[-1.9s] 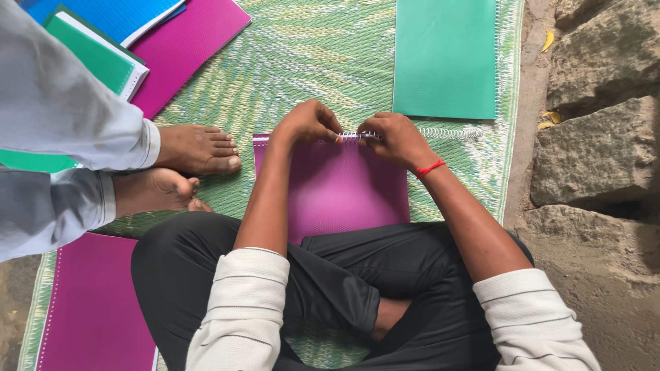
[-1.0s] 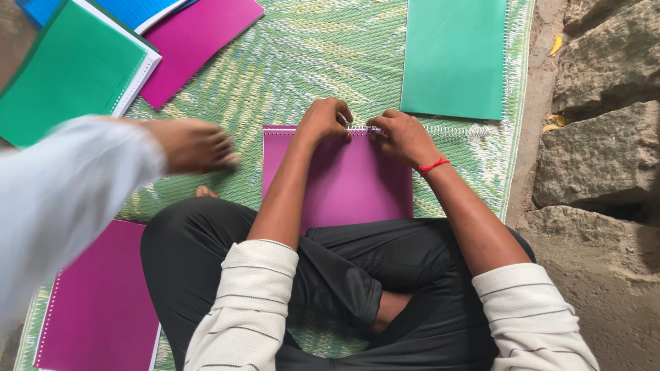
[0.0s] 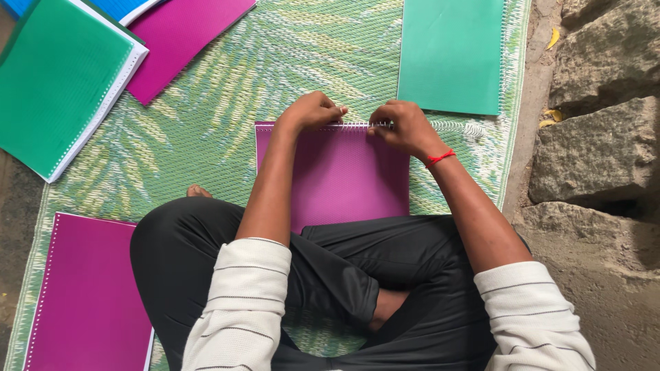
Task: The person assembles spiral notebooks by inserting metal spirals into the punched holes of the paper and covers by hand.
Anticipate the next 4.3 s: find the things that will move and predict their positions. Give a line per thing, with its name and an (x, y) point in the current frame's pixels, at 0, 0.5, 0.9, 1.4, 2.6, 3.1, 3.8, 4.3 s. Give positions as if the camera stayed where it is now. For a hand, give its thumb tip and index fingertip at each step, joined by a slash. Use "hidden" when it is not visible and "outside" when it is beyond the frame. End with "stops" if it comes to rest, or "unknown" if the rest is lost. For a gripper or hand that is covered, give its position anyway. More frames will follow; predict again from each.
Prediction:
white spiral coil: (407, 127) (404, 127) (401, 125) (403, 126) (400, 118) stops
left hand: (347, 112)/(336, 121) (349, 108)/(332, 125) (339, 112)/(338, 113) (338, 107)/(342, 104) (337, 115)/(330, 111) (339, 103)/(329, 110) (327, 115)/(333, 109) (333, 119)/(337, 105)
right hand: (370, 131)/(373, 123) (370, 123)/(383, 122) (380, 117)/(382, 117) (382, 118)/(387, 120) (379, 125)/(382, 113) (384, 123)/(387, 114) (381, 123)/(388, 113) (386, 118)/(387, 117)

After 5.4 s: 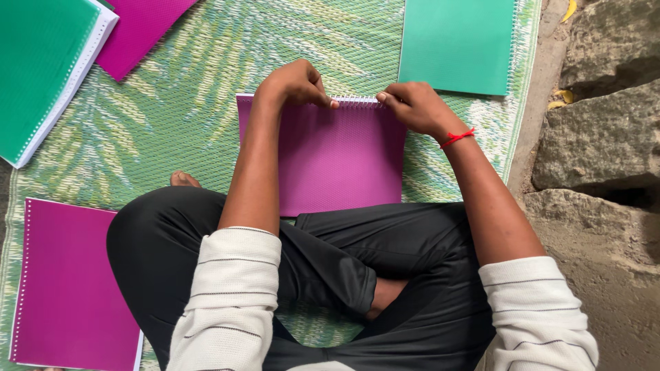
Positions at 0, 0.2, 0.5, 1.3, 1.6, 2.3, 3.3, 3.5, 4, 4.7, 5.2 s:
left hand: (332, 107)/(317, 102) (335, 96)/(306, 98) (333, 105)/(314, 103) (323, 111)/(324, 98) (324, 112)/(328, 94) (331, 108)/(324, 102) (330, 98)/(315, 99) (336, 82)/(320, 90) (329, 86)/(328, 86) (333, 105)/(328, 92) (328, 110)/(322, 96)
right hand: (377, 97)/(394, 107) (378, 102)/(381, 98) (378, 115)/(380, 97) (376, 120)/(387, 101) (375, 100)/(380, 103) (370, 105)/(372, 103) (370, 107)/(377, 101) (375, 95)/(383, 99) (380, 101)/(382, 100) (374, 108)/(378, 99) (374, 114)/(374, 98)

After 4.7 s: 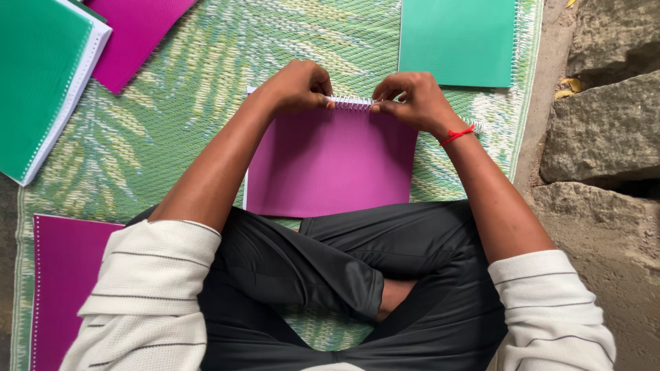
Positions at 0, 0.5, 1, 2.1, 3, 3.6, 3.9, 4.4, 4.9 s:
left hand: (332, 107)/(327, 94) (327, 112)/(321, 98) (325, 111)/(318, 99) (328, 106)/(320, 99) (329, 100)/(319, 100) (327, 108)/(319, 102) (325, 120)/(317, 103) (326, 121)/(316, 104) (321, 118)/(320, 104)
right hand: (373, 108)/(377, 99) (373, 114)/(373, 98) (376, 111)/(375, 95) (370, 108)/(372, 103) (376, 102)/(375, 101) (367, 116)/(371, 98) (376, 109)/(372, 105) (366, 112)/(368, 110) (369, 118)/(374, 105)

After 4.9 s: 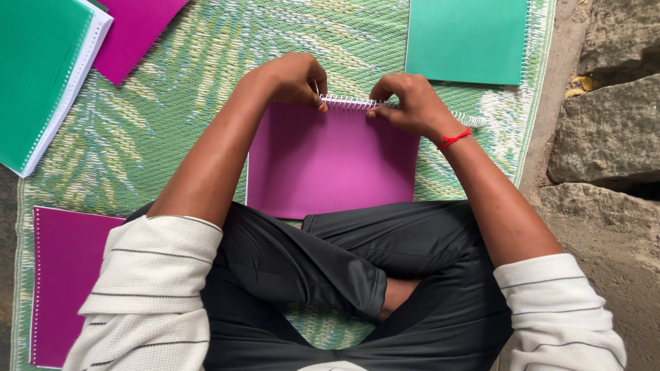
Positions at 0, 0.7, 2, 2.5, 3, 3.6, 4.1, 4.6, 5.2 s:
left hand: (322, 111)/(321, 97) (319, 113)/(315, 97) (324, 108)/(314, 97) (334, 80)/(324, 85) (320, 86)/(326, 81) (320, 91)/(327, 76) (328, 89)/(315, 85) (325, 100)/(319, 80) (325, 96)/(314, 88)
right hand: (371, 112)/(376, 98) (369, 104)/(371, 93) (365, 111)/(373, 92) (375, 91)/(378, 93) (377, 93)/(379, 91) (370, 105)/(381, 88) (372, 100)/(372, 89) (372, 97)/(373, 95) (367, 100)/(372, 94)

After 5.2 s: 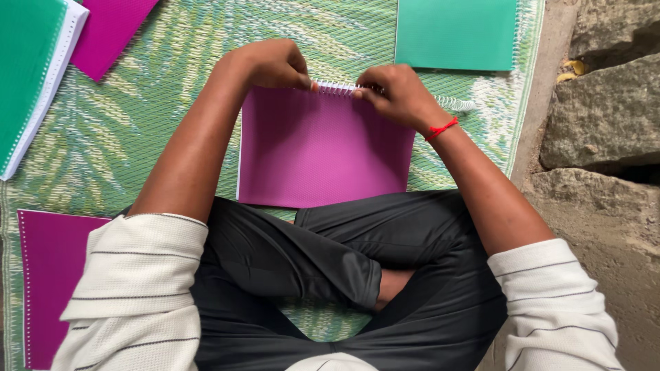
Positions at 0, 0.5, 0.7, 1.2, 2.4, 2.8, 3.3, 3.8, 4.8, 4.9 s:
left hand: (314, 91)/(302, 83) (306, 97)/(304, 81) (310, 87)/(302, 78) (308, 97)/(307, 69) (302, 100)/(296, 82) (311, 89)/(297, 83) (308, 97)/(293, 86) (310, 86)/(293, 82) (308, 88)/(298, 78) (314, 71)/(289, 79)

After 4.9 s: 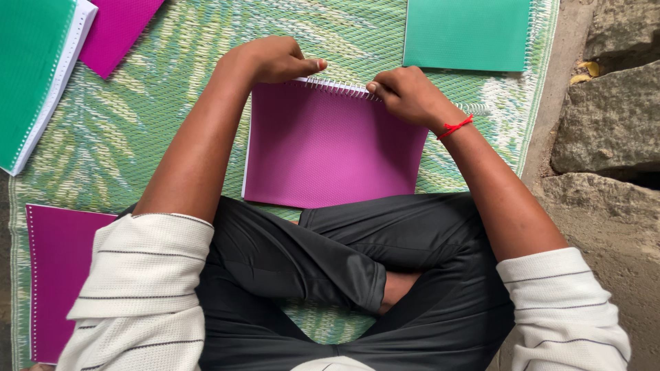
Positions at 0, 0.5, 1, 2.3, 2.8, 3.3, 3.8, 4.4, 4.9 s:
left hand: (323, 69)/(299, 76) (307, 103)/(298, 76) (315, 92)/(292, 82) (299, 100)/(289, 80) (300, 91)/(291, 81) (301, 96)/(294, 84) (303, 98)/(293, 82) (299, 87)/(299, 80) (297, 92)/(299, 73)
right hand: (371, 86)/(381, 94) (362, 85)/(382, 91) (359, 105)/(374, 83) (362, 106)/(377, 86) (368, 90)/(369, 90) (363, 87)/(378, 93) (358, 97)/(368, 81) (362, 99)/(369, 86) (361, 97)/(363, 86)

